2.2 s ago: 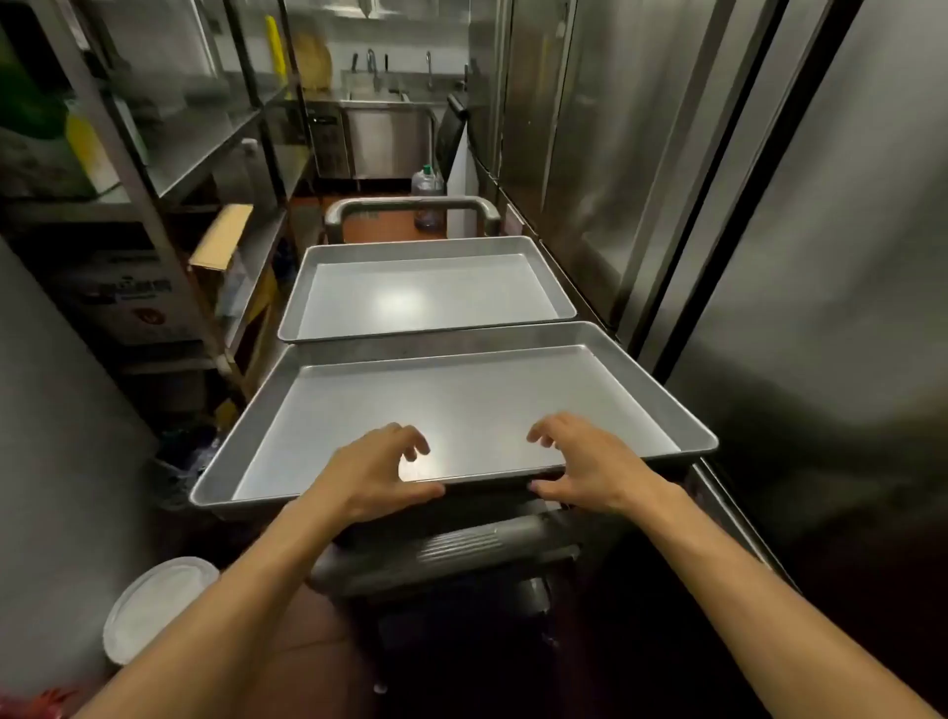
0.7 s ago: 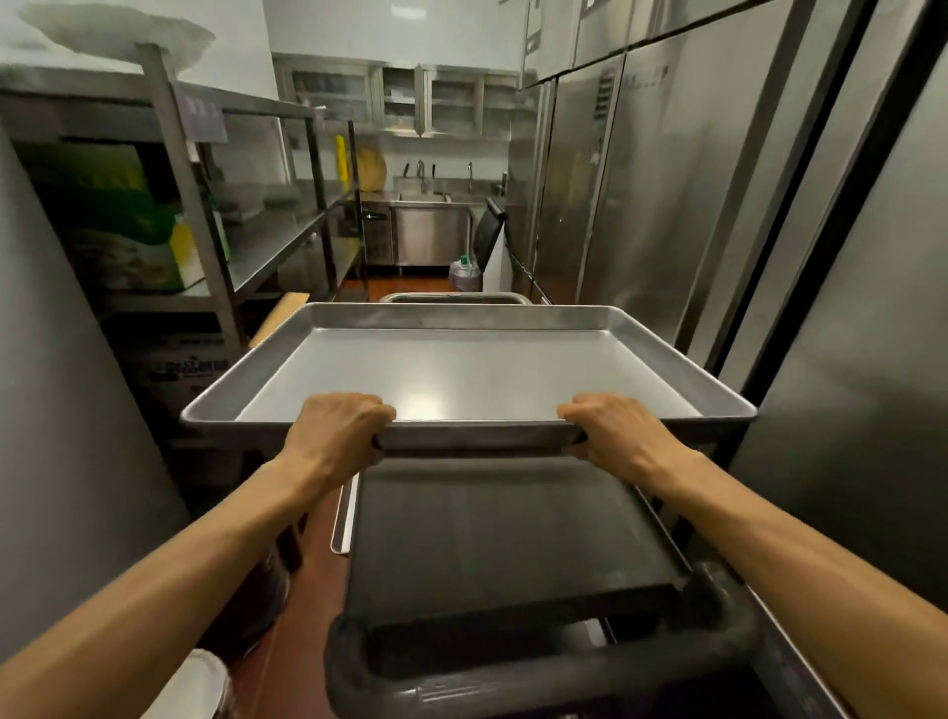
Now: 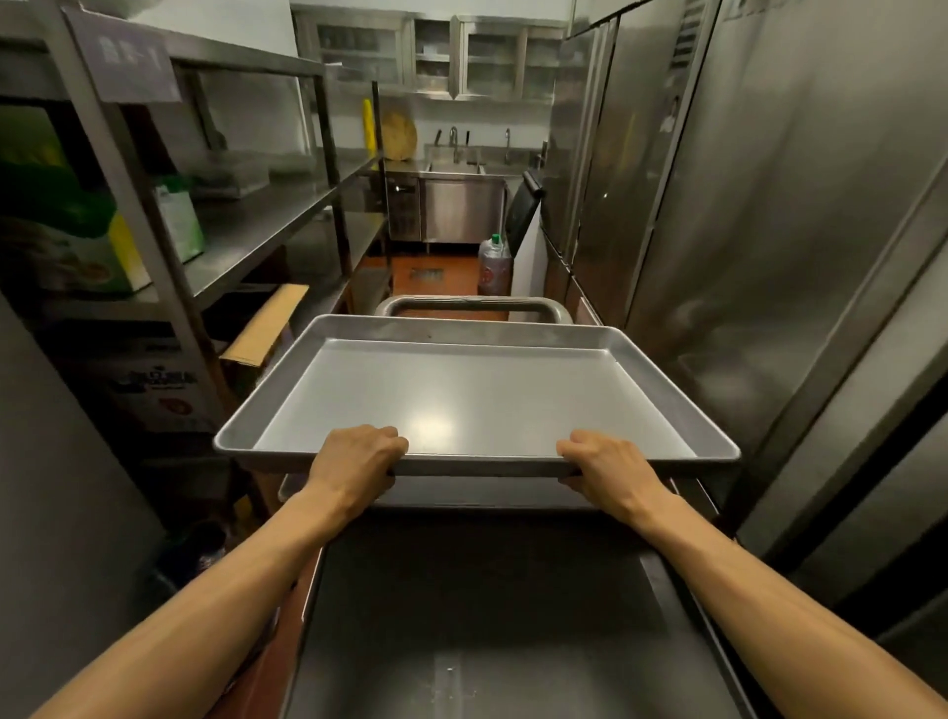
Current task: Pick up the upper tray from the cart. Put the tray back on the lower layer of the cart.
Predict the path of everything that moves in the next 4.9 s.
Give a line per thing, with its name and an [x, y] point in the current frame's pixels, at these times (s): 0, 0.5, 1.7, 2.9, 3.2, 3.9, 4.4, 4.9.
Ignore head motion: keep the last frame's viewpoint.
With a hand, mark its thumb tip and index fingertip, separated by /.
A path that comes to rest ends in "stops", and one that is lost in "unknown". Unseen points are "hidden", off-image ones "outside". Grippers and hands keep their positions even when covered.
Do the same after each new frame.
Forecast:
metal baking tray: [474, 394] [483, 408] [479, 437] [479, 460] [483, 466] [546, 519] [581, 561] [604, 620]
left hand: [384, 462]/[387, 458] [396, 485]/[402, 469] [427, 508]/[406, 492] [400, 528]/[397, 521] [387, 549]/[382, 538] [371, 542]/[372, 534] [373, 499]/[380, 494] [390, 495]/[394, 482]
right hand: [564, 474]/[566, 462] [557, 465]/[558, 458] [519, 501]/[549, 499] [518, 539]/[531, 535] [507, 552]/[523, 547] [454, 657]/[471, 661] [396, 624]/[398, 633] [366, 631]/[365, 635]

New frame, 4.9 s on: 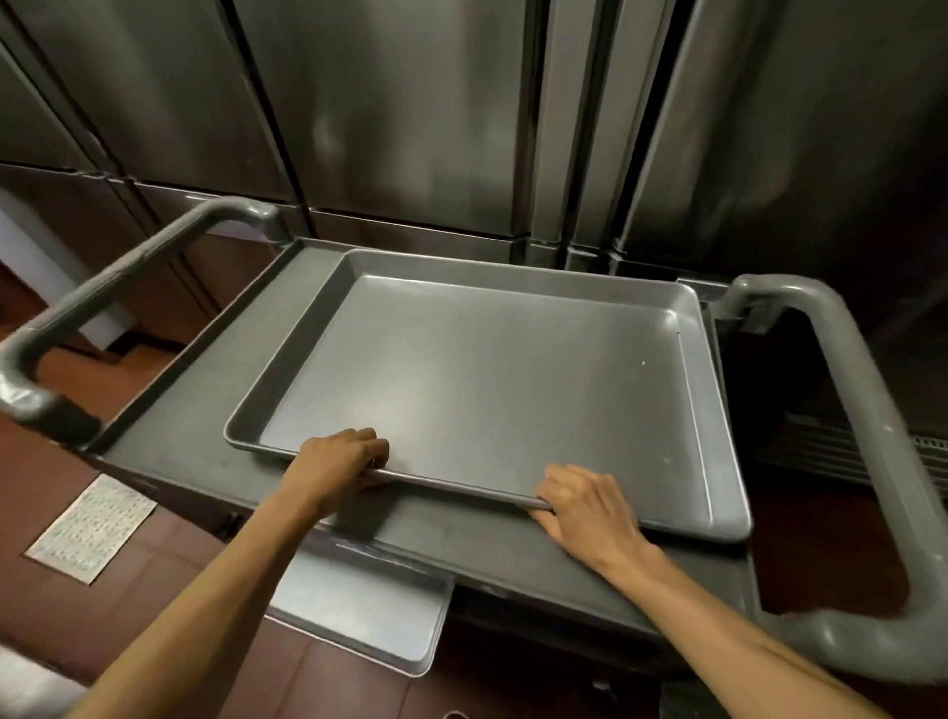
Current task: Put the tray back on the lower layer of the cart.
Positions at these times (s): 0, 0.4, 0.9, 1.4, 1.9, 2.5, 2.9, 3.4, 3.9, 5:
metal baking tray: [501, 385] [507, 381] [524, 364] stops
metal baking tray: [363, 600] [363, 600] [363, 600] [363, 600] [355, 570] [365, 567] [365, 571] [366, 598] [438, 617] [465, 633]
left hand: [394, 471]/[378, 463] [378, 508]/[377, 467] [366, 550]/[358, 519] [304, 651]/[305, 616] [306, 662]/[311, 627] [278, 626]/[290, 616] [284, 629]/[299, 618] [275, 678]/[297, 658] [397, 708]/[415, 690] outside/[472, 695]
right hand: [540, 524]/[556, 515] [507, 520]/[524, 499] [473, 544]/[488, 523] [350, 661]/[371, 623] [348, 678]/[367, 638] [380, 671]/[368, 653] [387, 682]/[371, 663] outside/[386, 694] [537, 706]/[514, 689] [579, 694]/[560, 679]

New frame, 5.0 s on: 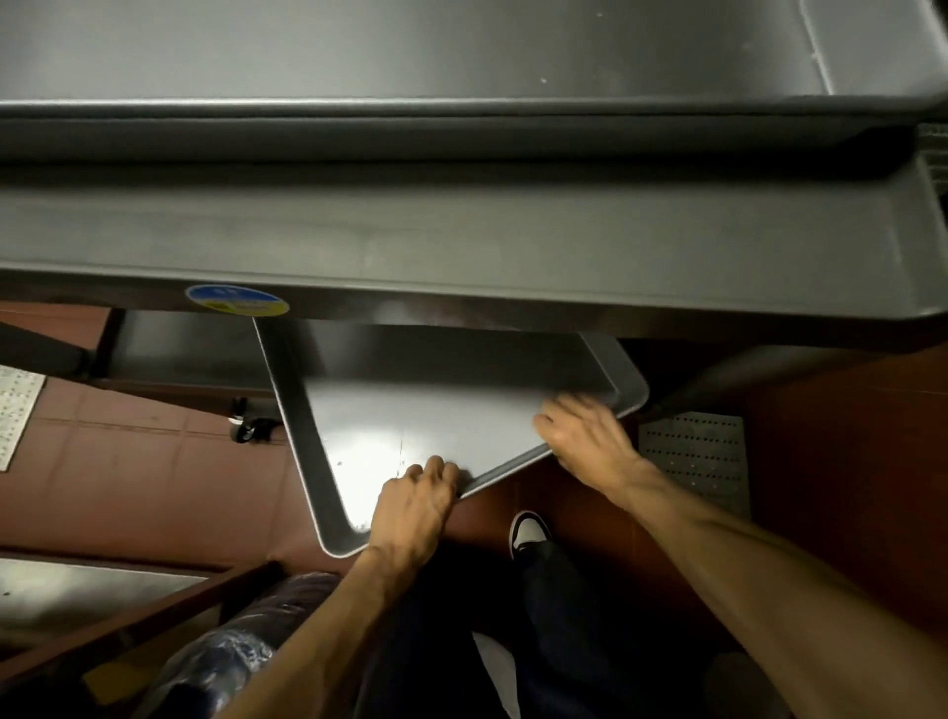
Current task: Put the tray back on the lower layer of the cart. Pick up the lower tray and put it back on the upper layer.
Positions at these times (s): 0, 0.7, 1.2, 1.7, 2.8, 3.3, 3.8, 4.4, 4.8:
metal baking tray: [437, 415] [216, 445] outside hidden hidden hidden hidden hidden outside
left hand: [445, 497]/[456, 471] [117, 622]/[130, 593] unknown
right hand: [582, 442]/[558, 433] [469, 598]/[445, 543] outside unknown

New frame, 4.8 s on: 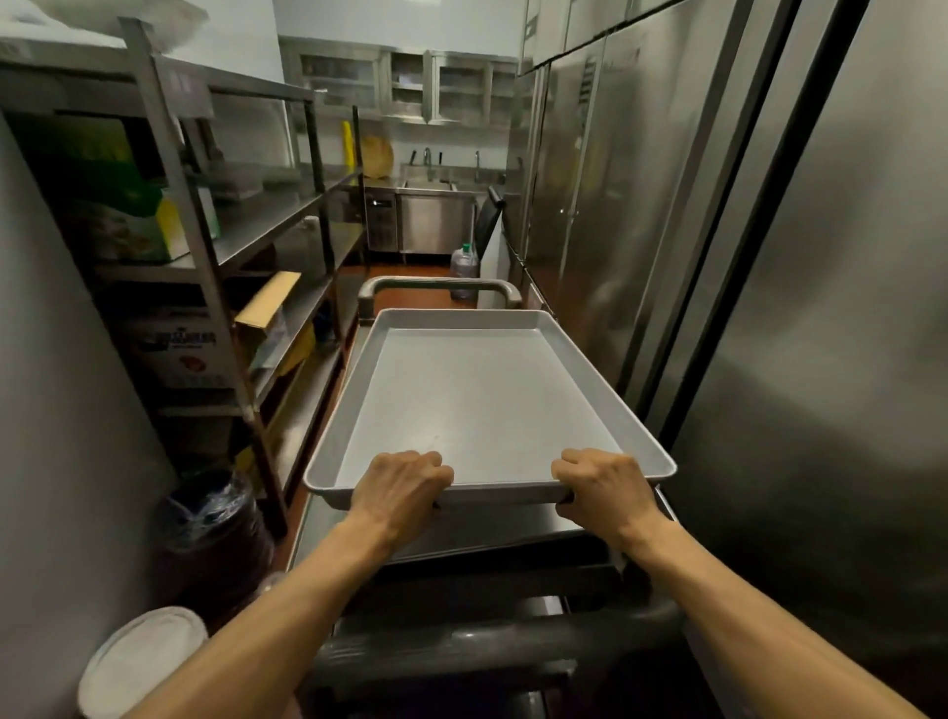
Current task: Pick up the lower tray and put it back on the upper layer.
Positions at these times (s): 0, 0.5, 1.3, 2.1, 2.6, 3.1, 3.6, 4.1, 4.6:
metal baking tray: [474, 400] [488, 420] [486, 436] [485, 434] [483, 415] [479, 420] [472, 419] [443, 413] [446, 411]
left hand: [429, 491]/[429, 489] [448, 516]/[447, 510] [480, 557]/[447, 534] [474, 546]/[459, 535] [458, 548]/[446, 533] [479, 541]/[453, 521] [428, 532]/[445, 522] [385, 522]/[400, 519] [413, 535]/[410, 514]
right hand: [578, 511]/[576, 495] [571, 522]/[574, 499] [543, 552]/[571, 525] [536, 540]/[553, 531] [532, 511]/[549, 504] [522, 535]/[536, 517] [534, 528]/[532, 520] [488, 526]/[489, 518] [485, 531]/[483, 510]

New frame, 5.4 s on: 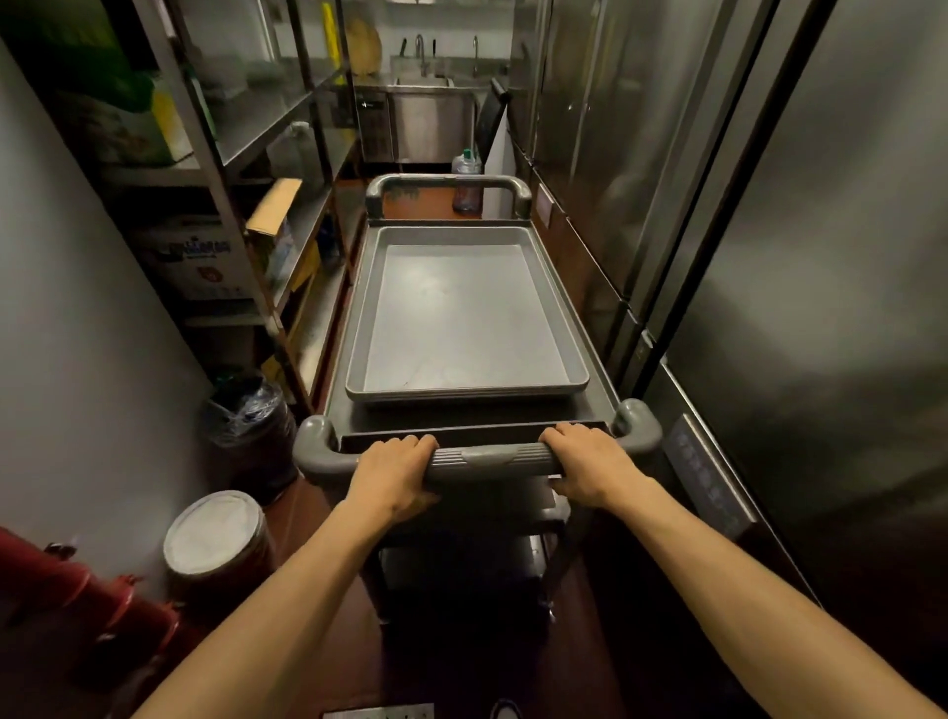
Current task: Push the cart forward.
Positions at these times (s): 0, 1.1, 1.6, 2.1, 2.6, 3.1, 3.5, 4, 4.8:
grey utility cart: [467, 415] [452, 341] [433, 283] [426, 241] [433, 205] [428, 181] [426, 167] [423, 153] [413, 133]
left hand: [438, 492]/[432, 454] [418, 381]/[408, 371] [403, 310]/[393, 301] [398, 258]/[391, 250] [410, 216]/[404, 211] [411, 188]/[405, 184] [406, 174]/[402, 167] [405, 158]/[402, 152] [397, 138]/[393, 130]
right hand: [550, 479]/[545, 448] [513, 379]/[520, 363] [480, 310]/[486, 297] [464, 259]/[468, 246] [463, 219]/[468, 207] [454, 189]/[461, 182] [448, 175]/[453, 168] [444, 159]/[449, 153] [431, 139]/[435, 134]

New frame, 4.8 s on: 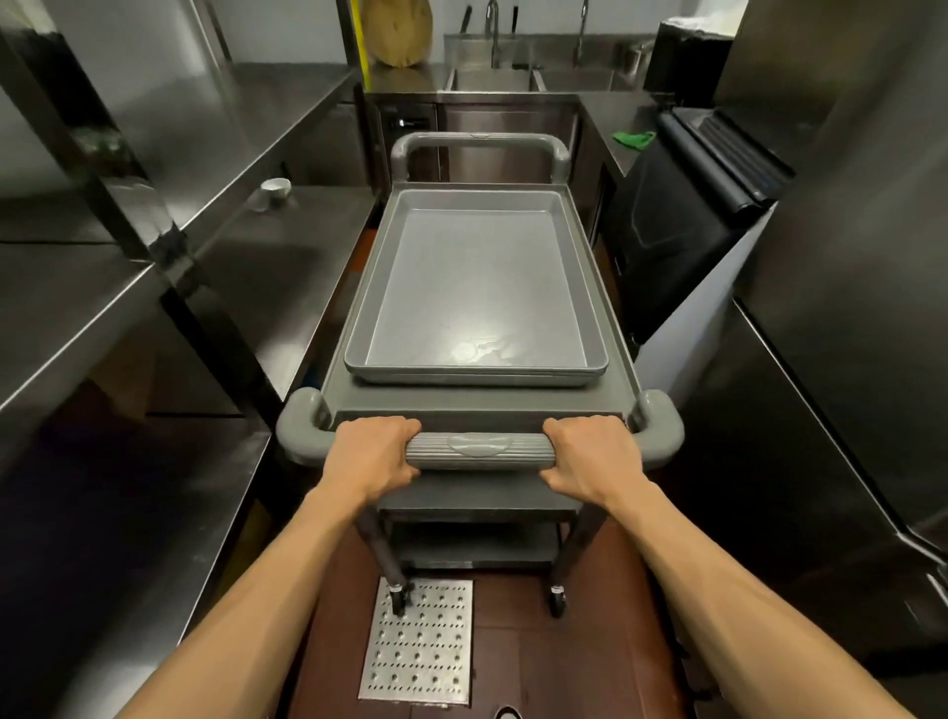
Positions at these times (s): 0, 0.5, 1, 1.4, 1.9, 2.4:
grey utility cart: [478, 400] [473, 301] [468, 242] [473, 210] [475, 184] [478, 168]
left hand: [418, 467]/[405, 448] [426, 350]/[420, 336] [427, 283]/[421, 271] [433, 247]/[430, 234] [449, 215]/[444, 208] [452, 195]/[447, 189]
right hand: [545, 470]/[561, 449] [524, 353]/[536, 337] [509, 284]/[520, 272] [511, 252]/[520, 236] [516, 220]/[523, 208] [514, 202]/[520, 190]

